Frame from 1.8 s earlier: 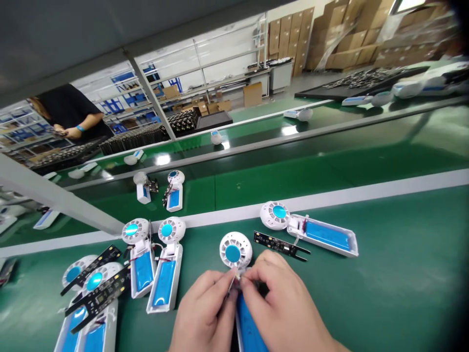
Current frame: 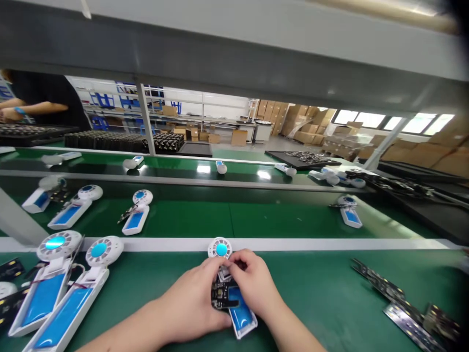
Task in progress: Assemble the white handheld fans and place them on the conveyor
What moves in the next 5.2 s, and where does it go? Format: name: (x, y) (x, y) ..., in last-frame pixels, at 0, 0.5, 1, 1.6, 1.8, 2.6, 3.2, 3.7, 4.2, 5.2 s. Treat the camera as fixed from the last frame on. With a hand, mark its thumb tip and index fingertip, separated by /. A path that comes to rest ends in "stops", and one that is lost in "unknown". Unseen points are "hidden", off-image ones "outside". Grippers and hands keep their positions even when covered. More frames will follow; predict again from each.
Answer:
white handheld fan with blue battery: (232, 288) (222, 280) (217, 285) (218, 286) (216, 286) (224, 283) (232, 283) (230, 284) (230, 263) (152, 214)
white handheld fan with blue battery: (79, 291) (79, 291) (79, 291) (79, 291) (79, 291) (79, 291) (79, 291) (79, 291) (79, 291) (98, 284)
left hand: (227, 319)/(232, 267) (216, 271)/(221, 268) (218, 274)/(221, 260) (216, 275)/(220, 262) (216, 274)/(223, 265) (213, 286)/(228, 268) (219, 278)/(234, 276) (217, 278)/(236, 277) (205, 246)/(209, 237) (124, 268)/(140, 244)
right hand: (231, 259)/(227, 264) (228, 262)/(227, 268) (223, 278)/(221, 286) (222, 277)/(220, 285) (224, 278)/(224, 283) (230, 275)/(227, 283) (228, 272)/(226, 282) (228, 274)/(226, 283) (232, 269)/(230, 265) (225, 270)/(222, 277)

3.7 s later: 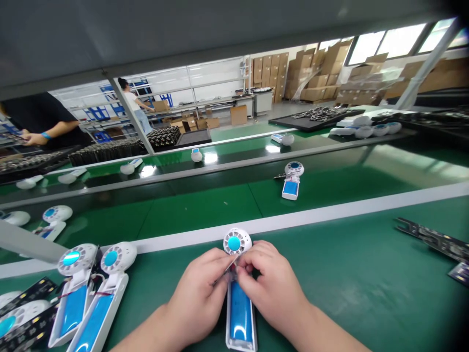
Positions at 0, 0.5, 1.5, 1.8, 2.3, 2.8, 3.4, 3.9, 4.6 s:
white handheld fan with blue battery: (239, 288) (226, 259) (13, 241) stops
white handheld fan with blue battery: (103, 298) (103, 298) (105, 302) (202, 307) (228, 291) (220, 297) (217, 308) (217, 310) (206, 307)
left hand: (231, 272)/(252, 268) (214, 239)/(217, 228) (137, 275)/(148, 249) (215, 256)/(208, 230) (202, 290)/(210, 275) (218, 287)/(218, 273) (222, 281)/(237, 276) (221, 286)/(238, 273) (221, 252)/(231, 255)
right hand: (244, 265)/(242, 275) (247, 260)/(243, 255) (240, 261)/(239, 268) (230, 282)/(228, 275) (238, 265)/(230, 268) (237, 277)/(232, 286) (235, 276)/(234, 288) (235, 278)/(234, 291) (236, 268)/(235, 263)

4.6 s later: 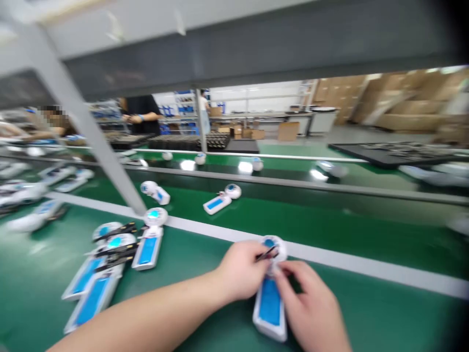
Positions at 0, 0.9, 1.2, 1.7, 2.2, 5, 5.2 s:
white handheld fan with blue battery: (271, 288) (151, 185) stops
white handheld fan with blue battery: (150, 240) (233, 276) (273, 293) (279, 299) (284, 297) (232, 198) (232, 198)
white handheld fan with blue battery: (101, 282) (101, 282) (101, 282) (101, 282) (101, 282) hidden (192, 263)
left hand: (270, 255)/(277, 262) (228, 308)/(228, 291) (263, 301)/(260, 285) (253, 267)/(256, 265) (266, 286)/(267, 261) unknown

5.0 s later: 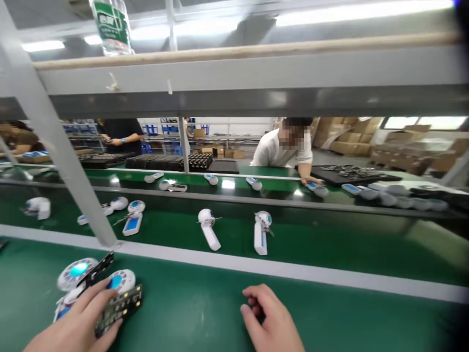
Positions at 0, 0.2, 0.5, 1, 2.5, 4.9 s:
white handheld fan with blue battery: hidden (166, 298) (230, 305) (219, 325) (241, 317) (143, 224)
right hand: (246, 305)/(242, 298) (247, 308)/(243, 301) (252, 316)/(251, 284) (241, 321)/(235, 319) (246, 316)/(247, 330) (249, 302)/(243, 290)

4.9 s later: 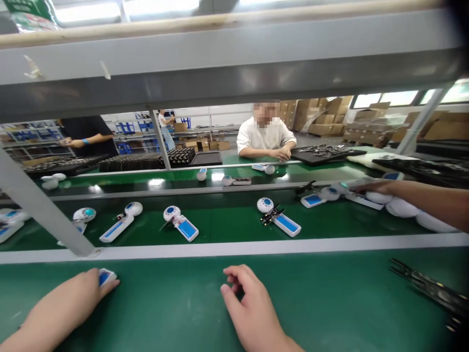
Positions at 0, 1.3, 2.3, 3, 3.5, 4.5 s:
white handheld fan with blue battery: hidden (215, 294) (235, 303) (235, 317) (234, 320) (230, 315)
right hand: (227, 285)/(222, 275) (200, 340)/(196, 322) (228, 286)/(222, 285) (227, 295)/(227, 306) stops

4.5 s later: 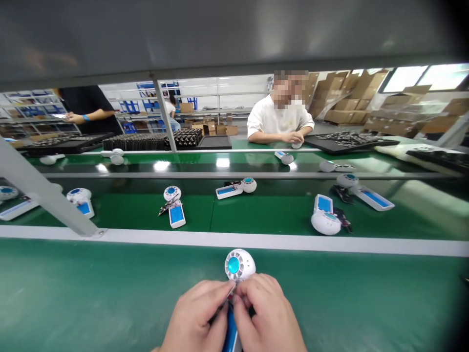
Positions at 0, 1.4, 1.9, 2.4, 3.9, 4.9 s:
white handheld fan with blue battery: (236, 303) (111, 174) stops
white handheld fan with blue battery: (236, 188) (200, 212) (197, 218) (193, 225) (198, 222) (201, 223)
left hand: (226, 303)/(247, 286) (205, 231)/(199, 203) unknown

